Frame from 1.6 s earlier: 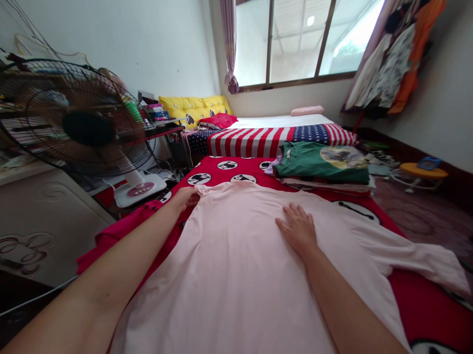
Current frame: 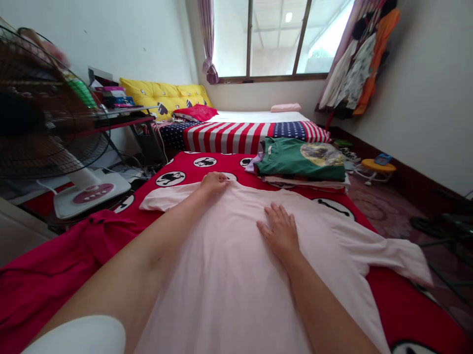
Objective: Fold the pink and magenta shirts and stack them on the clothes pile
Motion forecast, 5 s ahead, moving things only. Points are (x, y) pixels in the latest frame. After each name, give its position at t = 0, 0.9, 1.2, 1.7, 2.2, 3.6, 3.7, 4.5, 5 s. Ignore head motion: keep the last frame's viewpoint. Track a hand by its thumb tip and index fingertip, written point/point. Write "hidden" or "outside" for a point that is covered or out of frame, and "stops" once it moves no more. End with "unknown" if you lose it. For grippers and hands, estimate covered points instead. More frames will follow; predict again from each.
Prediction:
light pink printed T-shirt: (248, 261) (240, 268) (241, 265) (257, 264) (259, 275) (230, 277) (230, 276) (233, 317) (232, 326)
left hand: (229, 181)/(227, 180) (238, 215)/(230, 199) unknown
right hand: (261, 221)/(265, 209) (260, 221)/(266, 208) (260, 220)/(265, 206) (302, 204)/(310, 194) (324, 249)/(331, 230) (263, 258)/(260, 260) (264, 259)/(261, 261) (276, 248)/(278, 235) (284, 235)/(277, 231)

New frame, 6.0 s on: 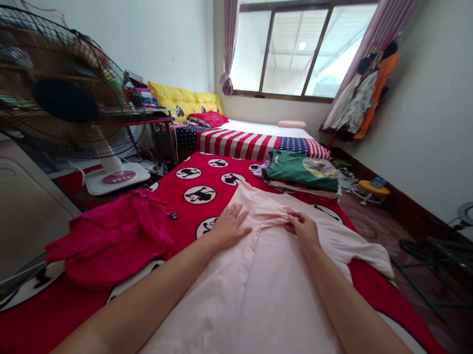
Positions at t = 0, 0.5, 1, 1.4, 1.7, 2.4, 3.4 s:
light pink printed T-shirt: (266, 267) (270, 258) (265, 247) (261, 246) (263, 248) (267, 260) (267, 267)
left hand: (252, 227)/(249, 211) (252, 228)/(248, 212) (253, 227)/(249, 210) (253, 226)/(249, 209) (249, 223)/(245, 206) (231, 211)/(237, 208) (253, 237)/(259, 237)
right hand: (285, 214)/(287, 213) (268, 194)/(267, 192) (244, 184)/(248, 186) (237, 182)/(242, 185) (251, 182)/(253, 184) (290, 201)/(294, 207) (289, 223)/(287, 223)

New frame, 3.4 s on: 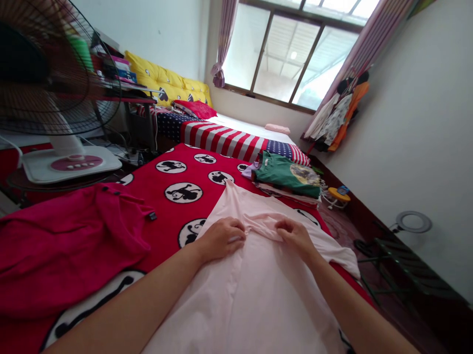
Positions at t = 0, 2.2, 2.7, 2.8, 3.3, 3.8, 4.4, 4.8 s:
light pink printed T-shirt: (255, 273) (244, 294) (235, 282) (235, 279) (238, 269) (244, 255) (241, 259) (239, 259)
left hand: (243, 243)/(249, 242) (244, 231)/(244, 227) (249, 185)/(248, 183) (238, 188)/(240, 189) (249, 219)/(250, 215) (247, 223)/(250, 218) (235, 213)/(230, 218) (221, 203)/(217, 202)

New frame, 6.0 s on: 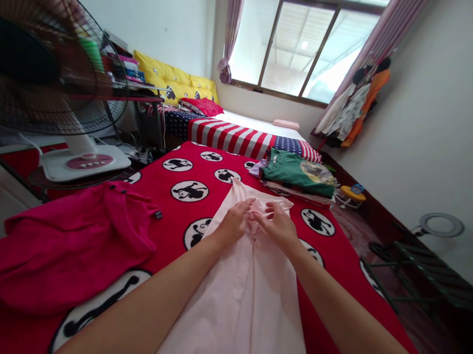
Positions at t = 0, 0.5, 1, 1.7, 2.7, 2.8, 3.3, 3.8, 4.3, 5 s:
light pink printed T-shirt: (248, 267) (248, 263) (247, 271) (236, 301) (257, 319) (269, 328) (258, 240) (257, 263) (259, 253) (257, 241)
left hand: (247, 215)/(257, 201) (256, 232)/(259, 230) (256, 235)/(254, 235) (243, 241)/(245, 239) outside outside (239, 218)/(233, 204) (227, 248)/(225, 223) (247, 203)/(245, 187) (238, 194)/(240, 186)
right hand: (257, 213)/(266, 206) (263, 192)/(262, 189) (263, 205)/(260, 193) (305, 318)/(288, 305) unknown

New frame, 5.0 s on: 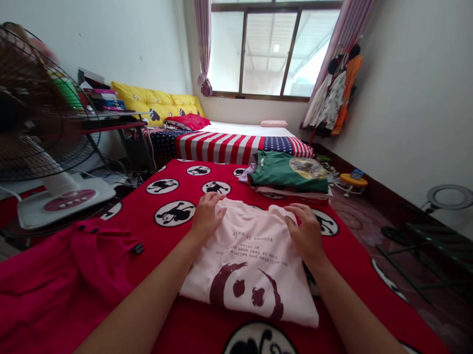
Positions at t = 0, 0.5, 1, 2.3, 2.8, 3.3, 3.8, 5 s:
light pink printed T-shirt: (253, 258) (254, 261) (253, 257) (265, 211) (265, 258) (273, 255) (282, 255) (278, 255)
left hand: (225, 208)/(227, 198) (241, 222)/(238, 210) (240, 226)/(238, 211) (189, 198)/(191, 197) (200, 202)/(201, 199) (231, 219)/(230, 227) (243, 245)/(242, 242) (233, 270)/(239, 258)
right hand: (289, 216)/(284, 210) (276, 207)/(274, 208) (264, 227)/(264, 215) (294, 180)/(285, 185) (272, 282)/(266, 278) (252, 268)/(251, 269) (262, 264)/(261, 261) (258, 308)/(253, 294)

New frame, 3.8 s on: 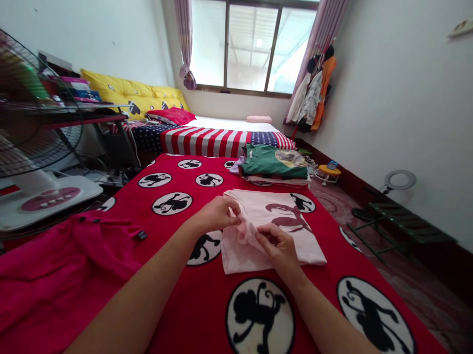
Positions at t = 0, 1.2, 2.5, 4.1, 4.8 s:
light pink printed T-shirt: (272, 226) (268, 227) (265, 230) (280, 163) (280, 163)
left hand: (240, 222)/(238, 220) (234, 239)/(238, 231) (256, 229)/(247, 209) (222, 195)/(226, 195) (220, 200)/(225, 197)
right hand: (257, 234)/(255, 233) (255, 267)/(251, 258) (296, 221)/(304, 216) (302, 156)/(304, 147) (231, 236)/(231, 229)

